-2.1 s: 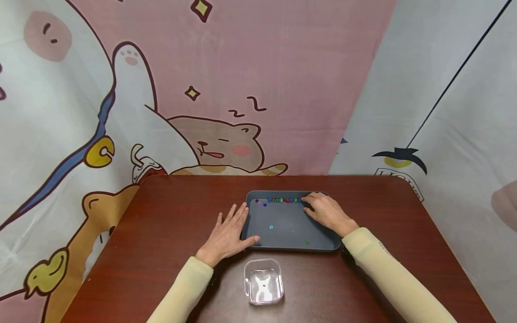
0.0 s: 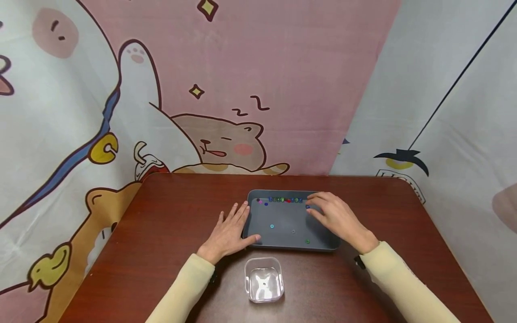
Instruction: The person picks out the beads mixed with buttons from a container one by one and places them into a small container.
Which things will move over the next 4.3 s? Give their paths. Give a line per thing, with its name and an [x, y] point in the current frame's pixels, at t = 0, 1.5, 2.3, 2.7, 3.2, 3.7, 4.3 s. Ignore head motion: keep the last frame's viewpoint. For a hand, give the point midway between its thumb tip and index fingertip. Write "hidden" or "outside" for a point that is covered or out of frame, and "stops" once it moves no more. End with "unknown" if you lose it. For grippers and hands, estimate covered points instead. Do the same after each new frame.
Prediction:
dark blue glass marble: [308, 206] [282, 251] [272, 266] [271, 270] [271, 273] [262, 268] [262, 268]
right hand: [312, 210] [285, 253] [276, 270] [276, 273] [276, 277] [281, 257] [305, 202]

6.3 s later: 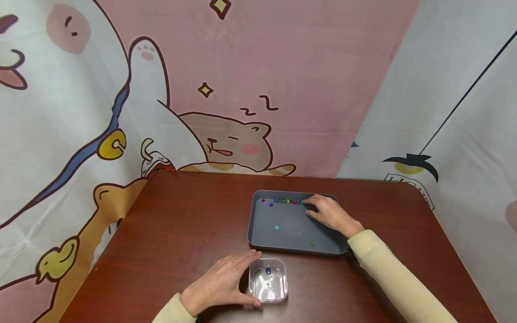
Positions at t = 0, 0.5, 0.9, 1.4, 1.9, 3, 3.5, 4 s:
teal-blue glass marble: [305, 204] [305, 205] [307, 208] [306, 209] [309, 211] [302, 227] [294, 242] [287, 258]
right hand: [311, 208] [311, 209] [312, 210] [312, 210] [313, 213] [307, 231] [298, 246] [289, 261]

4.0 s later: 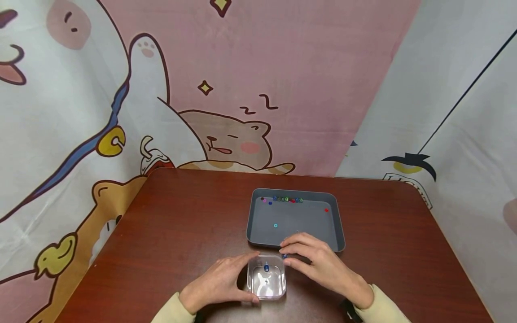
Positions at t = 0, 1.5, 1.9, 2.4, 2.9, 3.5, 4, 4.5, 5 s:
teal-blue glass marble: [285, 256] [276, 275] [272, 277] [265, 271] stops
right hand: [287, 260] [279, 278] [280, 276] [294, 246] [308, 218] [308, 205] stops

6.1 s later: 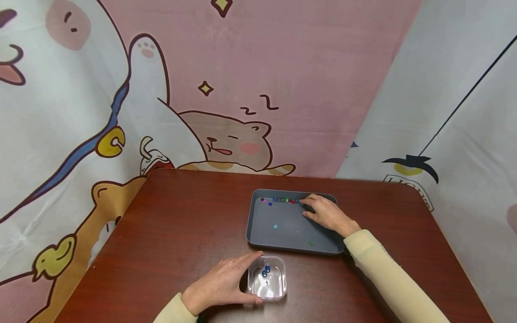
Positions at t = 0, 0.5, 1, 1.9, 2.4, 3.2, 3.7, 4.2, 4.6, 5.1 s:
green glass marble: [301, 204] [303, 208] [303, 209] [303, 209] [304, 208] [308, 208] [308, 216] [304, 226] [297, 237] [288, 253]
right hand: [307, 208] [308, 210] [308, 211] [308, 211] [309, 210] [314, 211] [314, 220] [309, 230] [302, 241] [292, 256]

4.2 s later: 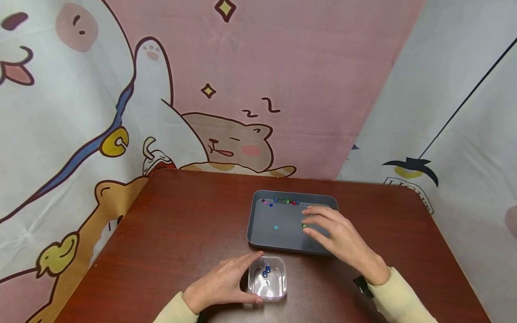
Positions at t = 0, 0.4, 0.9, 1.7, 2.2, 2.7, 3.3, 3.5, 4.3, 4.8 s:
green glass marble: [305, 226] [297, 237] [288, 252] [277, 271] [275, 278] [273, 281] [267, 274] stops
right hand: [309, 230] [302, 240] [292, 256] [280, 275] [279, 283] [282, 274] [309, 220] [309, 214] [305, 204] [302, 205]

